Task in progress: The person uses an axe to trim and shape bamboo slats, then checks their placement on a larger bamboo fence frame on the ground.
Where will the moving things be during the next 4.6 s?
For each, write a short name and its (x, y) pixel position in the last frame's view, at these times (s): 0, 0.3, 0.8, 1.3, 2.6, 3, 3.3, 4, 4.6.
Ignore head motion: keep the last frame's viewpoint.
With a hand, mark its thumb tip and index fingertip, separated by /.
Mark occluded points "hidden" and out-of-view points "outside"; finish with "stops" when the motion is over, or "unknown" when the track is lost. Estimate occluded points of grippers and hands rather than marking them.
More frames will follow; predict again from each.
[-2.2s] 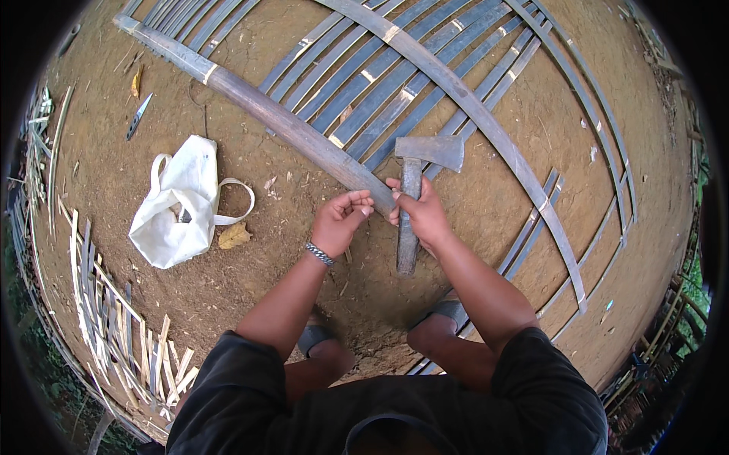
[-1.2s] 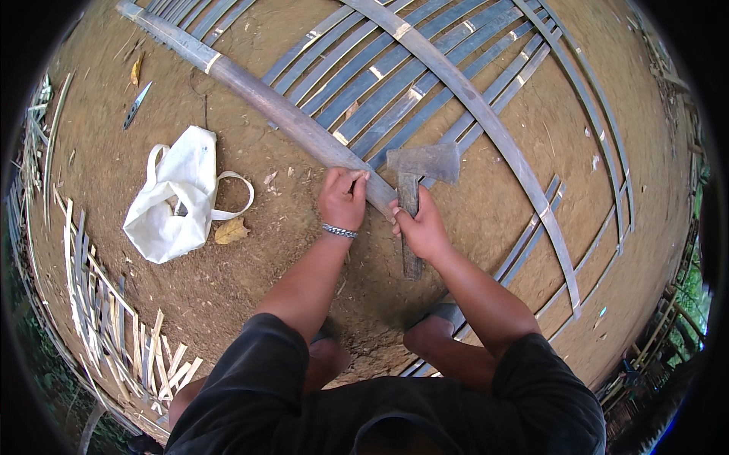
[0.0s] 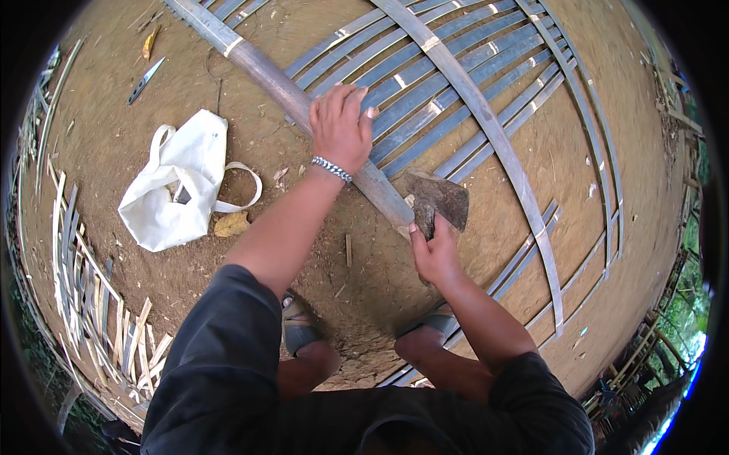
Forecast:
axe with wooden handle: (431, 212) (439, 211) (421, 233) (399, 224) (423, 230) (429, 247) (403, 213) (532, 295) (534, 331)
left hand: (367, 111)/(363, 91) (372, 123)/(375, 102) (365, 128)/(375, 110) (371, 122)/(379, 102) (372, 123)/(379, 104) (371, 120)/(380, 103) (370, 121)/(377, 104) (362, 203)/(373, 189) (177, 193)/(179, 188)
right hand: (414, 228)/(422, 212) (422, 227)/(432, 210) (407, 259)/(416, 242) (385, 244)/(401, 224) (393, 243)/(408, 228) (384, 239)/(402, 226) (390, 232)/(411, 214) (524, 317)/(537, 288) (531, 354)/(543, 322)

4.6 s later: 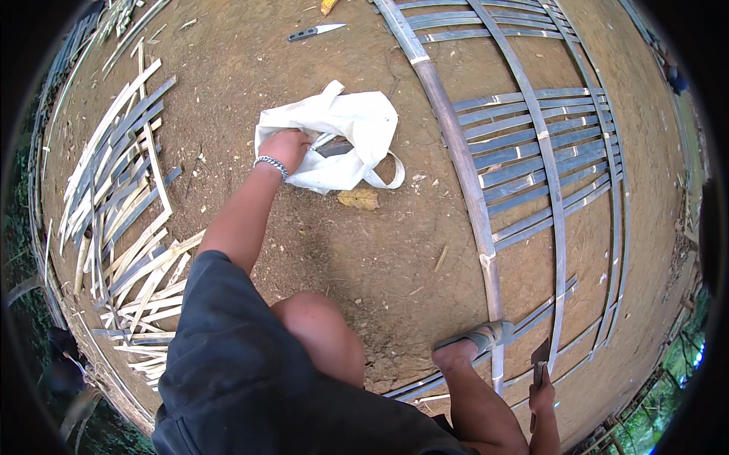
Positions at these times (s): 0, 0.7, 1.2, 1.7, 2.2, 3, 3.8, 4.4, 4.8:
axe with wooden handle: (539, 370) (527, 366) (524, 367) (526, 354) (520, 359) (485, 267) (486, 250) (487, 258) (486, 261)
left hand: (303, 144)/(304, 141) (303, 141)/(301, 143) (305, 136)/(308, 134) (323, 151)/(332, 147) (378, 177)/(380, 178) (472, 195)/(469, 194) (474, 176)/(472, 173) (484, 218)/(483, 217) (478, 224)/(478, 222)
right hand: (533, 388)/(547, 365) (522, 386)/(536, 363) (519, 386)/(533, 364) (520, 377)/(534, 352) (515, 379)/(530, 357) (487, 262)/(485, 259) (483, 247)/(482, 244) (481, 256)/(485, 250) (480, 261)/(486, 254)

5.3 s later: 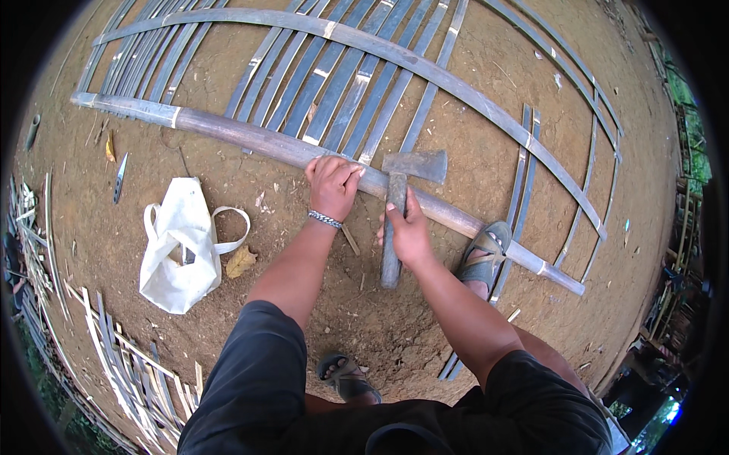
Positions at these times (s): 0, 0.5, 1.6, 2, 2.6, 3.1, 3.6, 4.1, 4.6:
axe with wooden handle: (399, 193) (392, 201) (396, 195) (397, 194) (390, 193) (425, 196) (377, 191) (391, 184) (427, 201)
left hand: (360, 172)/(358, 170) (361, 171)/(359, 170) (357, 172)/(353, 173) (317, 112)/(315, 111) (322, 116)/(320, 114) (321, 115)/(318, 112) (321, 115)/(319, 112) (322, 115)/(319, 114) (326, 153)/(321, 146)
right hand: (388, 206)/(400, 186) (379, 224)/(399, 198) (388, 216)/(402, 193) (390, 219)/(407, 188) (382, 214)/(395, 194) (387, 215)/(400, 192) (379, 218)/(393, 194) (390, 214)/(401, 180) (415, 211)/(426, 190)

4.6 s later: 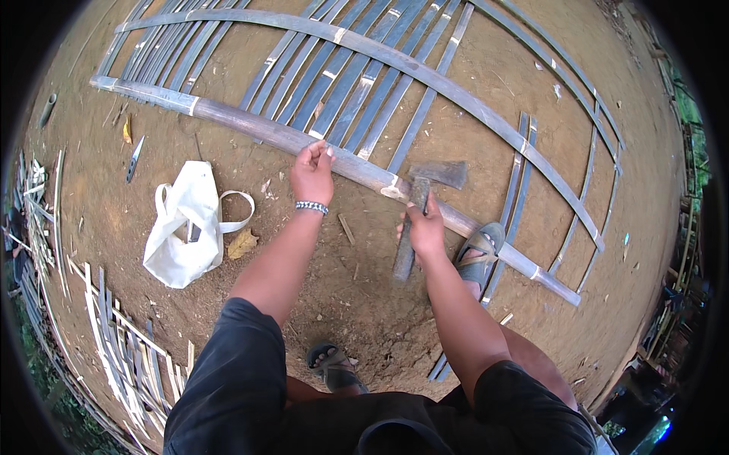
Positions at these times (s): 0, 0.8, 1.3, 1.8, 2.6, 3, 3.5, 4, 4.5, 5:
axe with wooden handle: (420, 198) (402, 192) (399, 189) (403, 185) (406, 187) (405, 189) (405, 190) (395, 192) (405, 191) (390, 195)
left hand: (327, 148)/(324, 142) (344, 183)/(344, 175) (347, 178)/(347, 172) (357, 181)/(356, 175) (361, 177)/(358, 175) (369, 174)/(366, 172) (370, 177)/(370, 174) (371, 177)/(369, 175) (349, 159)/(348, 151) (345, 126)/(338, 101)
right hand: (408, 206)/(421, 188) (391, 196)/(397, 181) (389, 195)/(396, 179) (393, 200)/(401, 180) (397, 200)/(403, 179) (396, 201)/(403, 180) (394, 207)/(409, 183) (389, 218)/(404, 187) (395, 217)/(409, 194) (389, 221)/(403, 201)

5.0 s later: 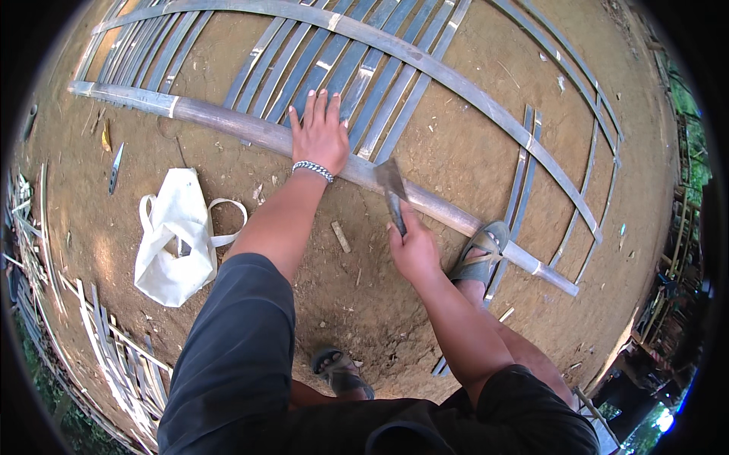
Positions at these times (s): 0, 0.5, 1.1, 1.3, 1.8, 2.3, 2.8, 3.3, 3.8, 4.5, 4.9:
axe with wooden handle: (393, 197) (395, 196) (437, 205) (391, 197) (418, 177) (567, 355) (552, 445) (567, 439) (606, 431) outside hidden
left hand: (341, 121)/(333, 94) (340, 123)/(334, 97) (337, 123)/(332, 98) (337, 122)/(332, 98) (331, 120)/(320, 93) (277, 432)/(277, 425) unknown
right hand: (394, 225)/(407, 202) (390, 221)/(401, 196) (394, 224)/(419, 188) (390, 224)/(405, 193) (422, 204)/(429, 166) (568, 376)/(571, 365) outside/(543, 453) outside/(564, 437) (595, 454)/(599, 436) outside unknown

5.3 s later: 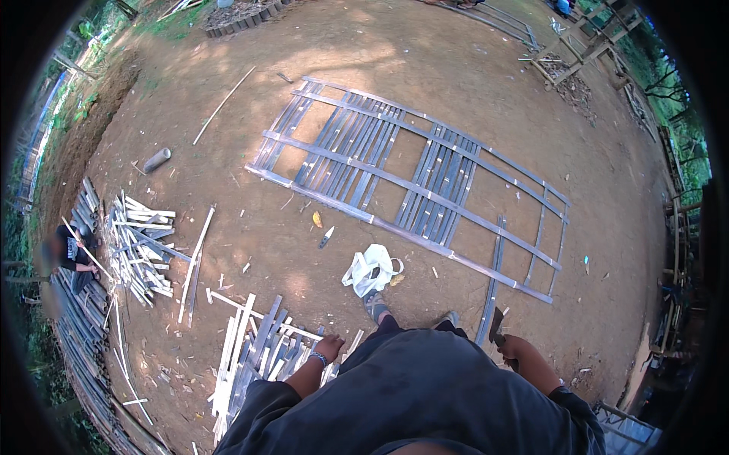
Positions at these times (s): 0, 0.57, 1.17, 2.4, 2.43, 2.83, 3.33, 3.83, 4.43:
axe with wooden handle: (498, 334) (491, 332) (487, 383) (483, 370) (482, 368) (486, 356) (512, 381) (513, 404) (516, 377)
left hand: (343, 343)/(344, 339) (329, 341)/(332, 340) (331, 330)/(331, 329) (334, 333)/(328, 329) (333, 333)/(328, 329) (346, 329)/(338, 324) (409, 357)/(399, 350) (443, 354)/(431, 343) (437, 367)/(428, 362)
right hand: (498, 352)/(501, 348) (489, 349)/(493, 342) (481, 395)/(483, 397) (480, 384)/(481, 385) (480, 383)/(480, 385) (484, 371)/(485, 366) (507, 392)/(507, 390) (506, 413)/(503, 415) (513, 386)/(511, 389)

